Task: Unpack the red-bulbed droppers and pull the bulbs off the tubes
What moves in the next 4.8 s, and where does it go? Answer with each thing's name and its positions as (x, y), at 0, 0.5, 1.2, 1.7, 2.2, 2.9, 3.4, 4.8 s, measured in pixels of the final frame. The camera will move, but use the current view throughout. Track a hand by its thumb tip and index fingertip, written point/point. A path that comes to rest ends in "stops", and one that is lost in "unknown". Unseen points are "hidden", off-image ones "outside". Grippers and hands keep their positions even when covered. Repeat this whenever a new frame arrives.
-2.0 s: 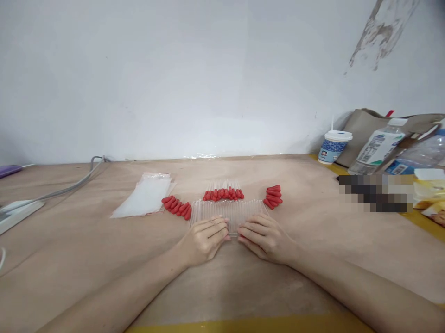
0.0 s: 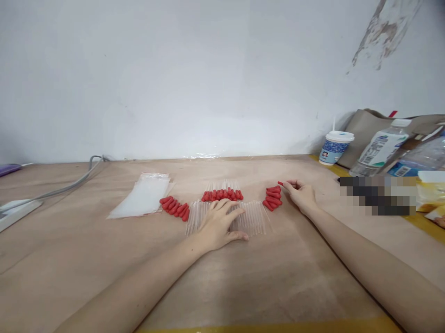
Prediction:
red rubber bulb: (281, 183) (263, 180) (253, 177) (287, 181) (247, 177) (269, 185) (286, 191) (288, 198)
left hand: (248, 240)/(245, 212) (230, 238)/(235, 229) (227, 237)/(233, 231) (227, 237)/(231, 235) (227, 236)/(233, 232) (227, 236)/(235, 224) (227, 237)/(235, 225) (216, 218)/(215, 215)
right hand: (283, 181)/(283, 184) (284, 190)/(287, 196) (256, 177)/(263, 178) (285, 184)/(291, 184) (281, 195)/(288, 197) unknown

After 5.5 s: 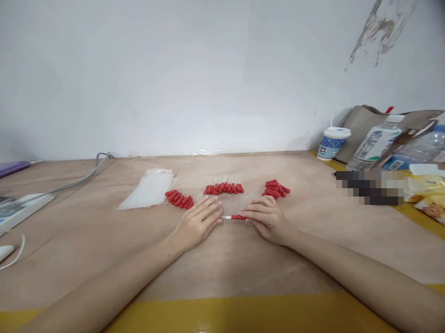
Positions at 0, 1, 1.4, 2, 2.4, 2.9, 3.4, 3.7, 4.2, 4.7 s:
red rubber bulb: (238, 217) (236, 226) (238, 226) (241, 228) (272, 189) (296, 177) (284, 184) (284, 187) (284, 187) hidden
clear dropper tube: (226, 217) (228, 226) (228, 226) (229, 228) (215, 204) (204, 195) (210, 202) (212, 208) hidden hidden
left hand: (220, 219)/(225, 212) (220, 229)/(226, 227) (219, 229)/(225, 228) (218, 231)/(224, 229) (202, 210)/(208, 206) (199, 201)/(207, 190) (207, 213)/(216, 205) (214, 221)/(216, 210) (215, 227)/(219, 210) (213, 224)/(219, 209)
right hand: (249, 218)/(239, 215) (237, 229)/(234, 225) (241, 228)/(236, 226) (248, 229)/(240, 229) (271, 195)/(269, 191) (294, 180)/(294, 178) (284, 185)/(288, 183) (286, 183)/(288, 183) (286, 183)/(286, 184) (256, 185)/(255, 185)

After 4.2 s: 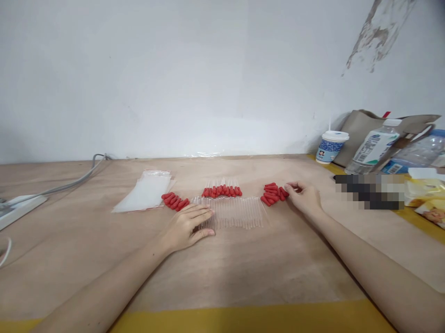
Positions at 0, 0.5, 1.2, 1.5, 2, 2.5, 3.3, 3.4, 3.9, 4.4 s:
red rubber bulb: hidden (238, 192) (230, 188) (245, 188) (243, 215) (236, 222) (251, 214) (257, 207) (296, 178) (282, 188)
clear dropper tube: hidden (236, 183) (226, 182) (232, 183) (229, 214) (229, 221) (220, 218) (211, 205) (201, 196) (209, 208)
left hand: (212, 231)/(216, 214) (211, 228)/(216, 213) (209, 222)/(215, 212) (208, 218)/(215, 204) (224, 216)/(228, 211) (224, 223)/(228, 220) (210, 223)/(216, 220) (201, 215)/(206, 211) (199, 207)/(208, 200) (211, 223)/(215, 210)
right hand: (285, 186)/(285, 187) (254, 188)/(254, 188) (227, 186)/(225, 187) (248, 191)/(244, 186) (251, 217)/(244, 213) (235, 222)/(235, 222) (252, 217)/(246, 216) (258, 207)/(254, 203) (296, 177)/(297, 177) (281, 189)/(282, 182)

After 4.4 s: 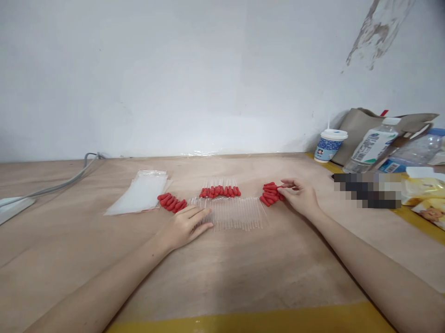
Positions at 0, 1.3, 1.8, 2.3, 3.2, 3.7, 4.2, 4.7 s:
red rubber bulb: (237, 191) (238, 183) (240, 219) (238, 222) (239, 230) (277, 186) (289, 182) (280, 188)
clear dropper tube: (234, 182) (232, 177) (226, 227) (228, 224) (228, 230) (205, 198) (210, 201) (211, 210)
left hand: (209, 224)/(213, 211) (204, 219)/(211, 211) (217, 227)/(225, 215) (223, 227)/(225, 222) (218, 232)/(223, 230) (199, 207)/(203, 203) (206, 213)/(215, 205) (216, 229)/(217, 211)
right hand: (280, 188)/(281, 182) (242, 183)/(242, 187) (251, 219)/(245, 220) (236, 226)/(233, 215) (241, 230)/(237, 227) (278, 189)/(274, 184) (290, 185)/(290, 183) (281, 186)/(284, 188)

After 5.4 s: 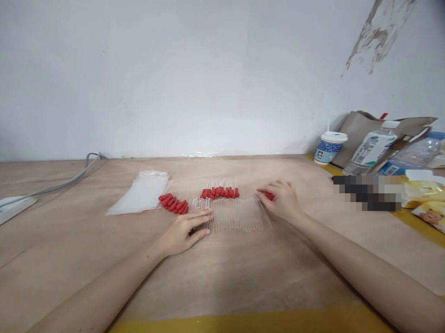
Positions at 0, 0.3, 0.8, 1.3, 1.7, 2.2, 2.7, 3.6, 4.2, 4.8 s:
red rubber bulb: (232, 192) (229, 193) (231, 184) (236, 225) (232, 229) (235, 230) (234, 232) (239, 233) (297, 182) (273, 179)
clear dropper tube: (230, 183) (226, 184) (221, 180) (227, 225) (227, 229) (228, 230) (227, 231) (230, 233) (209, 198) (215, 208)
left hand: (208, 231)/(216, 217) (208, 230)/(215, 214) (202, 217)/(205, 198) (223, 228)/(230, 220) (227, 231)/(229, 227) (223, 233)/(227, 231) (222, 234)/(226, 232) (218, 233)/(222, 233) (204, 209)/(215, 201) (215, 222)/(221, 213)
right hand: (258, 192)/(257, 193) (222, 196)/(223, 189) (231, 189)/(227, 184) (254, 225)/(239, 225) (236, 230)/(231, 226) (239, 233)/(233, 229) (235, 235)/(231, 228) (245, 232)/(240, 230) (286, 179)/(288, 175) (277, 177)/(277, 176)

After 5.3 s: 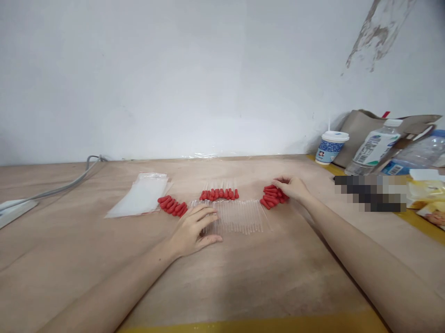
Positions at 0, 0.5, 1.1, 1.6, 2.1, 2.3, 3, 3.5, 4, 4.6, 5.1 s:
red rubber bulb: (236, 193) (236, 193) (240, 190) (241, 225) (236, 232) (236, 234) (239, 234) (275, 190) (281, 182) (279, 192) hidden
clear dropper tube: (234, 185) (234, 185) (237, 178) (228, 225) (228, 232) (228, 234) (228, 234) (209, 204) (209, 204) (211, 215) hidden
left hand: (220, 238)/(222, 218) (218, 234)/(221, 212) (211, 227)/(206, 203) (213, 225)/(221, 210) (223, 236)/(228, 232) (223, 238)/(227, 235) (219, 239)/(226, 238) (200, 209)/(204, 205) (205, 213)/(212, 209) (221, 231)/(221, 212) (202, 212)/(208, 206)
right hand: (273, 182)/(275, 182) (250, 180)/(252, 186) (239, 187)/(241, 189) (244, 222)/(240, 220) (238, 233)/(234, 230) (239, 235)/(234, 232) (243, 236)/(237, 234) (275, 189)/(273, 185) (284, 185)/(282, 181) (276, 193)/(277, 191) (266, 188)/(266, 191)

